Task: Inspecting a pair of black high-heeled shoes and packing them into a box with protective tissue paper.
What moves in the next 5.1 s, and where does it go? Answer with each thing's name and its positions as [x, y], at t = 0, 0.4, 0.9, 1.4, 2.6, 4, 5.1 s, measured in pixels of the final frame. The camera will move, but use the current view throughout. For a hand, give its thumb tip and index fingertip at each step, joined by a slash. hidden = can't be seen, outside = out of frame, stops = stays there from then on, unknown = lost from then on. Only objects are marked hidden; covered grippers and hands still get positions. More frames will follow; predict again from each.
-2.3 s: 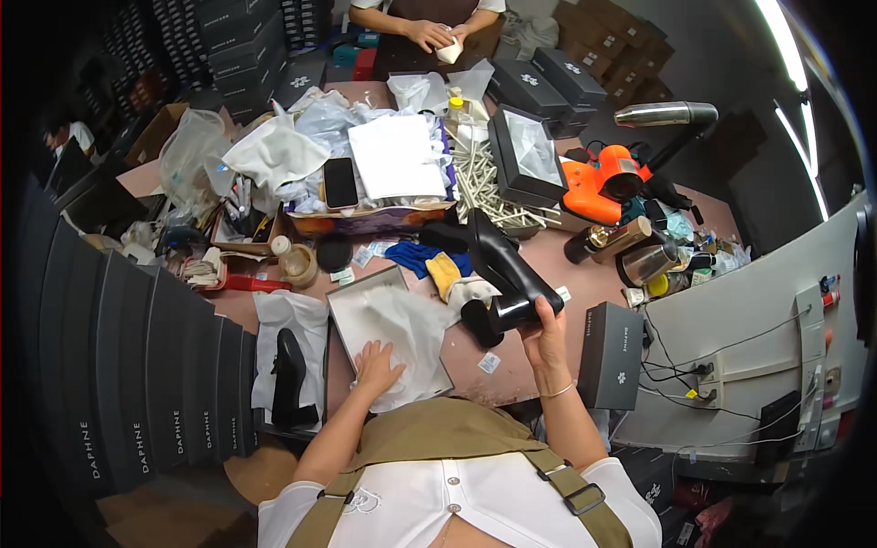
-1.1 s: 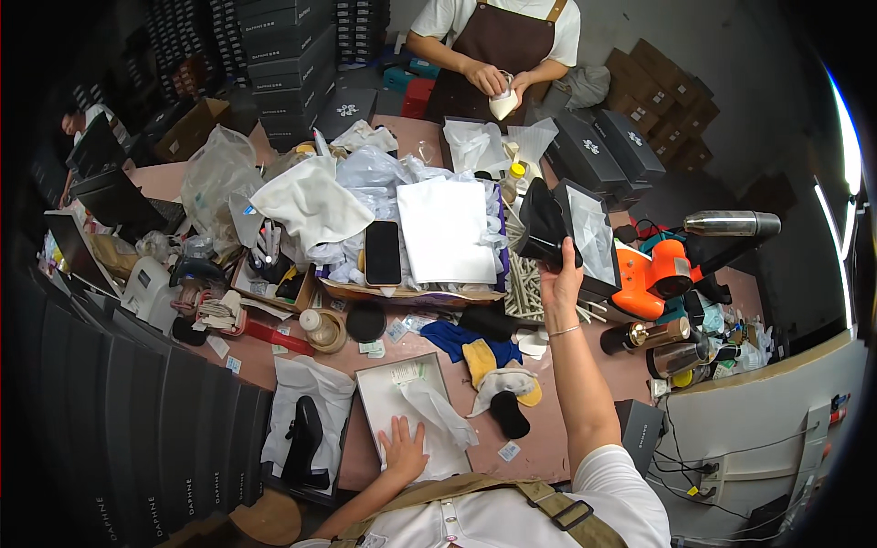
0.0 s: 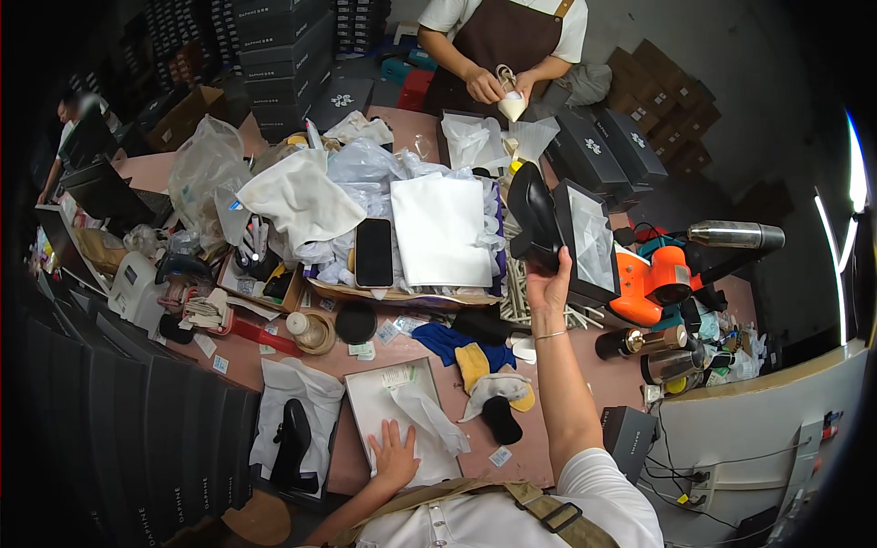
black high-heeled shoe: [534, 215] [539, 219] [532, 202] [527, 194] [533, 201] [506, 292] [536, 258]
right hand: [565, 248]/[554, 239] [567, 248]/[554, 238] [553, 219]/[545, 214] [550, 205]/[540, 202] [556, 209]/[547, 206] [526, 330]/[507, 311] [559, 278]/[537, 261]

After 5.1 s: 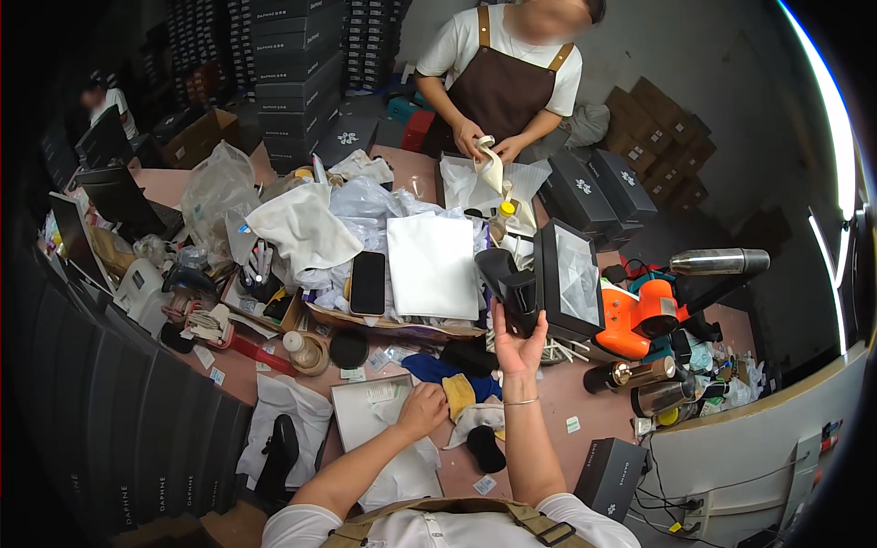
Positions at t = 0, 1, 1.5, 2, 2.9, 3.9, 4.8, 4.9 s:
black high-heeled shoe: [510, 288] [464, 162] stops
black high-heeled shoe: [279, 458] [279, 458] [281, 459] [307, 514] [378, 517] [385, 492] [351, 520] [351, 520]
small white cleaning cloth: [476, 418] [476, 418] [476, 418] [476, 418] [476, 418] [480, 413] [371, 510] [372, 512]
left hand: [446, 402]/[441, 400] [443, 416]/[437, 404] [287, 469]/[276, 459] [306, 503]/[313, 496] [386, 540]/[385, 532] [357, 438]/[369, 426] [327, 459]/[349, 440] [329, 460]/[351, 440]
right hand: [542, 311]/[521, 295] [560, 237]/[536, 226] [402, 466]/[390, 467] [349, 499]/[353, 446] [396, 445]/[373, 442] [513, 405]/[516, 399] [378, 517]/[366, 502] [385, 515]/[370, 505]

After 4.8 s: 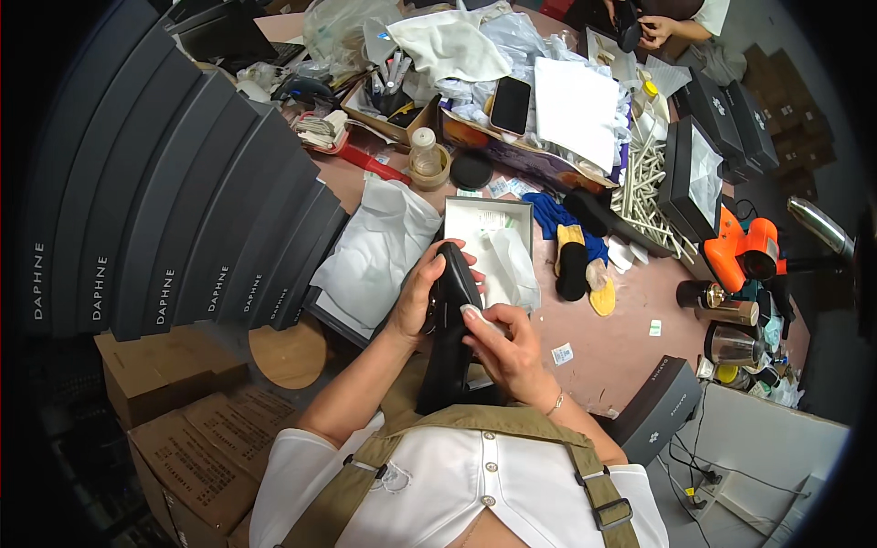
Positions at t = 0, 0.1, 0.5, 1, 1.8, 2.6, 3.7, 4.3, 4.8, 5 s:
black high-heeled shoe: [452, 322] [453, 322] [453, 326] [454, 326] [428, 312] [417, 307] [424, 313] [441, 337] stops
small white cleaning cloth: [476, 318] [474, 323] [493, 316] [476, 324] [475, 216] [431, 144] [460, 339] [458, 349] [444, 334] [447, 357]
left hand: [436, 255]/[461, 245] [438, 256]/[463, 246] [437, 262]/[462, 251] [439, 263]/[463, 251] [397, 255]/[423, 244] [389, 259]/[408, 249] [393, 263]/[421, 245] [416, 281]/[446, 256] [413, 279]/[442, 257] [412, 278]/[439, 256]
right hand: [468, 339]/[467, 312] [476, 340]/[469, 319] [481, 342]/[468, 324] [485, 338]/[470, 317] [473, 191]/[472, 186] [433, 156]/[429, 135] [475, 312]/[467, 293] [467, 355]/[456, 343] [456, 340]/[446, 326] [464, 364]/[454, 348]

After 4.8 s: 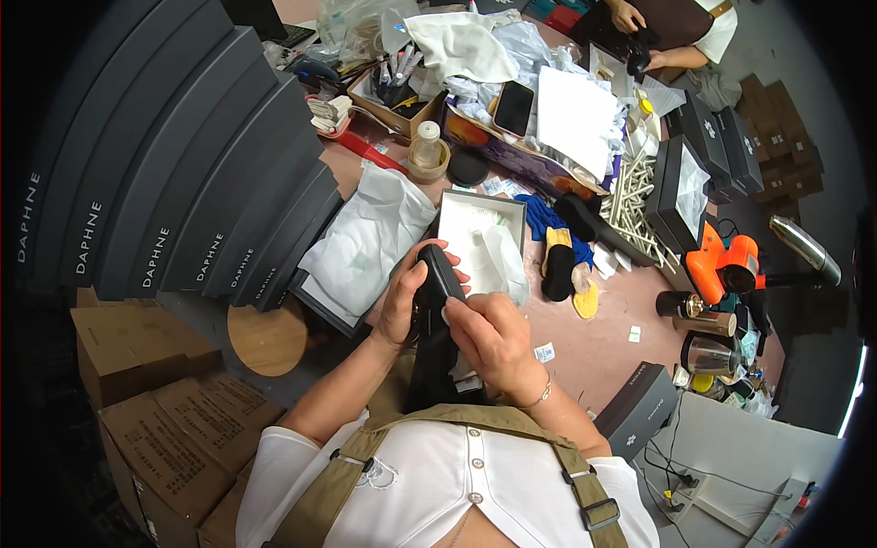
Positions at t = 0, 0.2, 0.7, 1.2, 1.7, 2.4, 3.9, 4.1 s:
small white cleaning cloth: [449, 315] [451, 339] [456, 330] [445, 341] [455, 346] [454, 335] [460, 351] [451, 332]
right hand: [455, 326]/[449, 310] [462, 350]/[455, 332] [459, 341]/[455, 322] [454, 328]/[449, 311] [462, 342]/[455, 325] [464, 334]/[457, 314] [468, 350]/[457, 333] [465, 339]/[456, 319]

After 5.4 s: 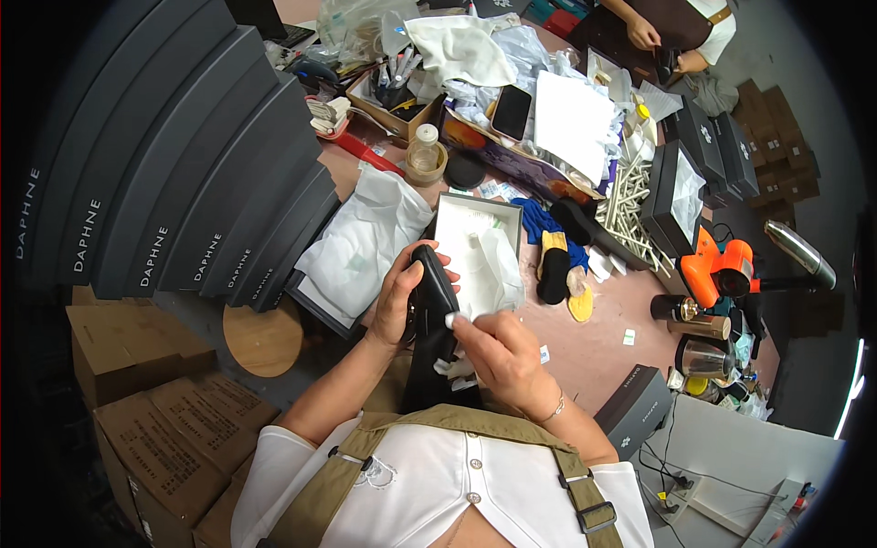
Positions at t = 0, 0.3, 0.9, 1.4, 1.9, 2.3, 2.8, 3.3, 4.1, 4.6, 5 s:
black high-heeled shoe: [432, 322] [430, 322] [450, 327] [448, 323] [449, 323] [443, 330] [457, 323] [464, 299] [502, 298] [592, 337] [570, 345]
white tissue paper bag: [493, 270] [493, 270] [493, 270] [493, 270] [493, 270] [493, 270] [493, 270] [493, 270] [493, 270] [469, 288] [465, 285]
small white cleaning cloth: [454, 342] [452, 353] [547, 327] stops
black oval polishing sponge: [552, 275] [552, 275] [552, 275] [563, 268] [473, 347] [460, 306] [553, 276] [544, 286] stops
left hand: [414, 263]/[435, 244] [410, 262]/[431, 243] [439, 254]/[459, 244] [430, 254]/[445, 245] [436, 257]/[452, 245] [434, 262]/[456, 254] [443, 251]/[467, 244] [427, 256]/[425, 237] [473, 299]/[472, 279] [449, 297]/[461, 273] [436, 261]/[436, 256]
right hand: [468, 348]/[460, 323] [465, 358]/[452, 337] [587, 299]/[596, 294] [565, 271]/[572, 263] [476, 378]/[480, 354] [461, 329]/[464, 319] [553, 272]/[562, 262] [476, 316]/[478, 284] [494, 371]/[507, 329] [599, 393]/[580, 364] [589, 396]/[569, 379]

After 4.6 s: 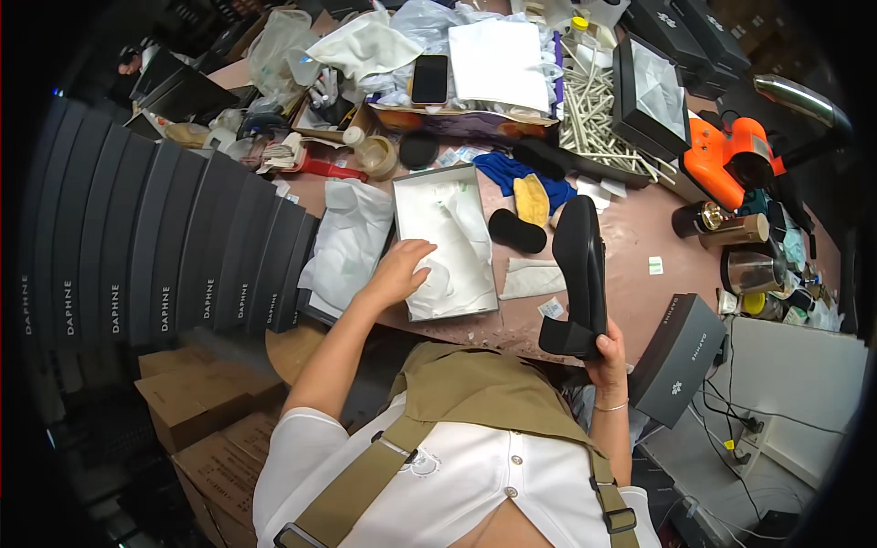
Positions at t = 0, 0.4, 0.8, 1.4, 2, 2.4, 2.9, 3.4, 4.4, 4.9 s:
black high-heeled shoe: [580, 274] [555, 289] [518, 327] [458, 400] [451, 325] [463, 268] [493, 265] [339, 208] [578, 269] [560, 238]
white tissue paper bag: [449, 260] [440, 260] [452, 268] [404, 294] [412, 317] [438, 273] [479, 274] [338, 201] [575, 268] [557, 234]
small white cleaning cloth: [532, 278] [532, 278] [532, 278] [532, 278] [532, 278] [532, 278] [532, 278] [532, 278] [532, 278] [459, 169]
left hand: [429, 274]/[435, 248] [401, 245]/[401, 241] [426, 250]/[432, 241] [407, 345]/[406, 338] [434, 394]/[436, 394] [415, 376]/[416, 375] [464, 398]/[478, 389] [335, 239]/[329, 218] [456, 319]/[471, 277] [412, 183]/[415, 176]
right hand: [601, 337]/[580, 307] [596, 342]/[566, 327] [558, 401]/[523, 370] [503, 430]/[486, 411] [495, 339]/[477, 310] [444, 318]/[455, 295] [483, 279]/[484, 258] [433, 319]/[422, 282] [562, 287]/[543, 272] [541, 255]/[528, 236]

